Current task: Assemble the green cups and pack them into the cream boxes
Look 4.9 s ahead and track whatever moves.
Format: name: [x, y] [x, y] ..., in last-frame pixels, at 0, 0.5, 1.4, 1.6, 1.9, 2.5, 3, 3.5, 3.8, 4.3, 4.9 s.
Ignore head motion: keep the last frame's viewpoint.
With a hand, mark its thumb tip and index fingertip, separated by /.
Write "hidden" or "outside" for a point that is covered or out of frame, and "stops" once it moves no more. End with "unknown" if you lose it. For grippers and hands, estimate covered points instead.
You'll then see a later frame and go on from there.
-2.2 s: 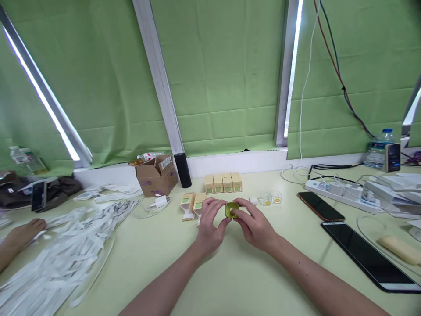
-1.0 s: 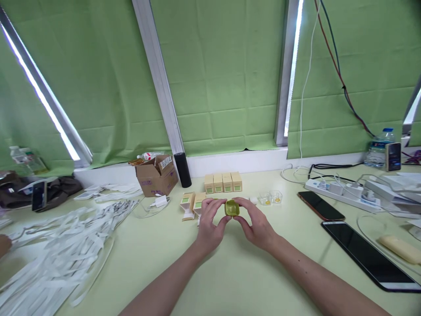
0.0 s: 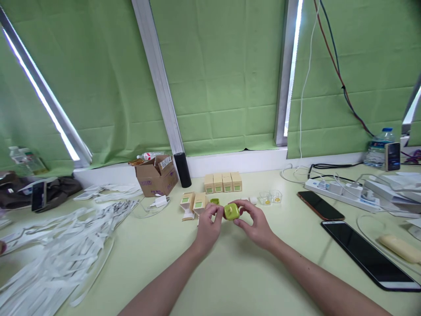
green square cup lid: [231, 212] [230, 214] [225, 206] [223, 205] [222, 205] [224, 205] [224, 207] [226, 209] [228, 210] stops
white round insert: [253, 200] [253, 200] [252, 193] [250, 190] [246, 193] [242, 202] [237, 205] [234, 208] stops
left hand: [222, 208]/[225, 214] [227, 218]/[233, 208] [227, 212]/[222, 199] [226, 211]/[221, 198] [226, 210]/[221, 198] [224, 206]/[222, 197] [223, 205]/[225, 198] [226, 207]/[227, 200] [228, 209]/[229, 202] [236, 217]/[233, 205] [233, 218]/[229, 200]
right hand: [236, 218]/[232, 205] [236, 214]/[232, 205] [255, 195]/[253, 193] [254, 191]/[249, 193] [251, 195]/[246, 195] [242, 206]/[241, 197] [237, 205]/[237, 200] [235, 208]/[232, 204] [234, 209]/[231, 204] [235, 207]/[232, 205] [234, 208]/[233, 208]

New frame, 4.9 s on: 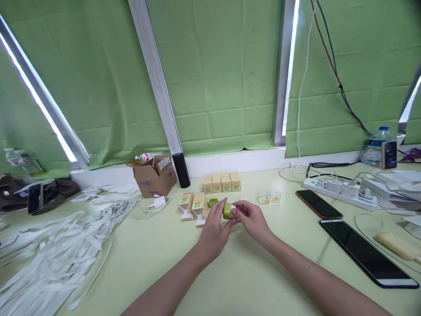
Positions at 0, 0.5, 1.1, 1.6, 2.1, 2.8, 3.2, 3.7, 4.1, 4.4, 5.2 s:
green square cup lid: [228, 211] [226, 208] [227, 211] [226, 210] [226, 211] [225, 211] [225, 210] [227, 207] [230, 214] [225, 207] [212, 202]
white round insert: [233, 211] [229, 210] [231, 212] [231, 212] [229, 213] [228, 212] [228, 211] [233, 206] [232, 206] [228, 204] [218, 200]
clear plastic cup: [264, 197] [264, 197] [264, 197] [264, 197] [264, 197] [264, 197] [264, 197] [264, 197] [264, 197] [264, 197] [244, 197]
left hand: [231, 218]/[228, 200] [229, 211]/[231, 204] [230, 213]/[236, 206] [231, 211]/[234, 204] [235, 215]/[235, 204] [233, 212]/[233, 209] [232, 212]/[234, 208] [222, 209]/[225, 200] [220, 217]/[231, 208] [225, 213]/[224, 201] [215, 199]/[215, 201]
right hand: [232, 208]/[231, 208] [231, 218]/[228, 204] [234, 217]/[227, 206] [235, 216]/[226, 208] [236, 217]/[226, 206] [233, 217]/[225, 207] [233, 217]/[225, 206] [232, 212]/[236, 198] [234, 207]/[236, 200] [238, 204]/[236, 203] [252, 193]/[251, 203]

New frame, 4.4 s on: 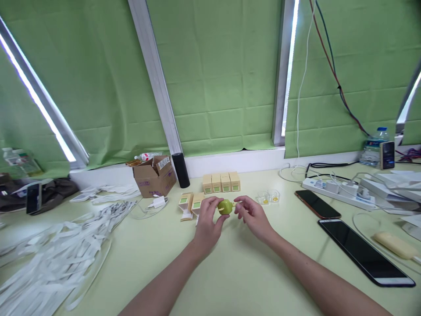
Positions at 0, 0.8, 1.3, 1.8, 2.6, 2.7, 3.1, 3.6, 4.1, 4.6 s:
green square cup lid: [225, 207] [211, 202] [213, 202] [214, 202] [216, 203] [217, 203] [219, 205] [222, 206] [226, 208] [227, 207]
white round insert: [228, 204] [218, 200] [219, 200] [220, 201] [222, 204] [222, 204] [224, 206] [227, 210] [230, 212] hidden
clear plastic cup: [262, 198] [244, 197] [250, 201] [245, 204] [234, 213] stops
left hand: [224, 213]/[223, 201] [215, 199]/[215, 200] [215, 200]/[216, 201] [216, 201]/[216, 201] [217, 201]/[220, 205] [217, 201]/[220, 207] [219, 201]/[222, 209] [223, 205]/[224, 210] [226, 207]/[225, 210] [218, 202]/[218, 200]
right hand: [237, 204]/[235, 203] [251, 193]/[251, 203] [255, 194]/[251, 202] [251, 198]/[241, 194] [234, 211]/[231, 204] [233, 213]/[232, 203] stops

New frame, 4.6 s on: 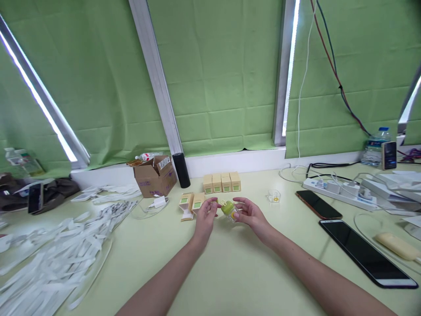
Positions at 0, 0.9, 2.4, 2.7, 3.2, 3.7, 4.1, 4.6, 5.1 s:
green square cup lid: [228, 207] [230, 204] [230, 204] [228, 204] [230, 208] [244, 197] [232, 205] [226, 211] [228, 220]
clear plastic cup: [234, 214] [230, 211] [230, 210] [230, 209] [233, 212] [247, 202] [237, 208] [232, 211] [229, 227]
left hand: [218, 202]/[218, 200] [233, 215]/[224, 200] [230, 212]/[225, 201] [229, 212]/[223, 202] [232, 218]/[225, 206] [224, 213]/[226, 209] [229, 212]/[223, 202] [229, 219]/[227, 204] [230, 230]/[230, 219]
right hand: [233, 214]/[234, 201] [232, 211]/[234, 199] [233, 213]/[233, 200] [232, 214]/[230, 197] [233, 211]/[231, 200] [249, 196]/[245, 199] [235, 212]/[240, 195] [242, 217]/[241, 194] [245, 217]/[242, 197]

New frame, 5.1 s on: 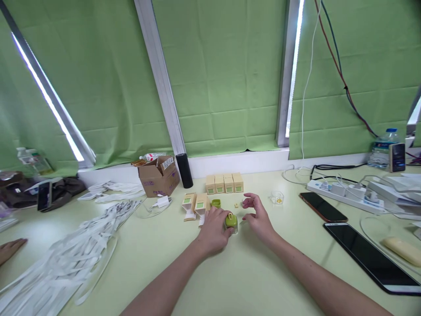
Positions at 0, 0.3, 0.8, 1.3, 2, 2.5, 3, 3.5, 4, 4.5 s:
cream box with green label: [201, 204] [201, 204] [201, 204] [202, 193] [243, 197] [236, 202] [233, 209] [216, 195] [227, 197] [231, 198]
left hand: [233, 230]/[233, 220] [225, 214]/[223, 207] [209, 205]/[203, 197] [204, 200]/[203, 191] [234, 221]/[231, 207] [221, 216]/[227, 206] [222, 214]/[226, 209] [223, 210]/[216, 199] [224, 203]/[215, 197] [223, 206]/[217, 195]
right hand: [247, 218]/[245, 198] [249, 218]/[245, 198] [247, 214]/[245, 198] [245, 211]/[244, 198] [240, 207]/[244, 193] [246, 217]/[238, 214] [241, 227]/[238, 223] [243, 218]/[243, 200] [237, 220]/[236, 199] [240, 214]/[236, 201]

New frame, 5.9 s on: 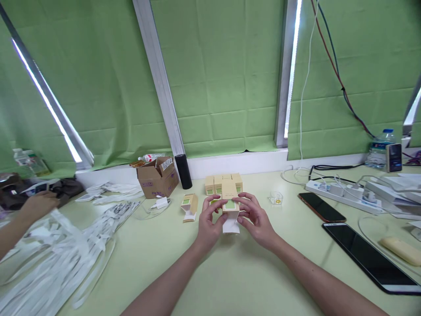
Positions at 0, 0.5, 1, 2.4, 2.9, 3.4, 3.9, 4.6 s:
left hand: [226, 213]/[227, 202] [227, 213]/[228, 203] [228, 214]/[228, 203] [234, 222]/[227, 199] unknown

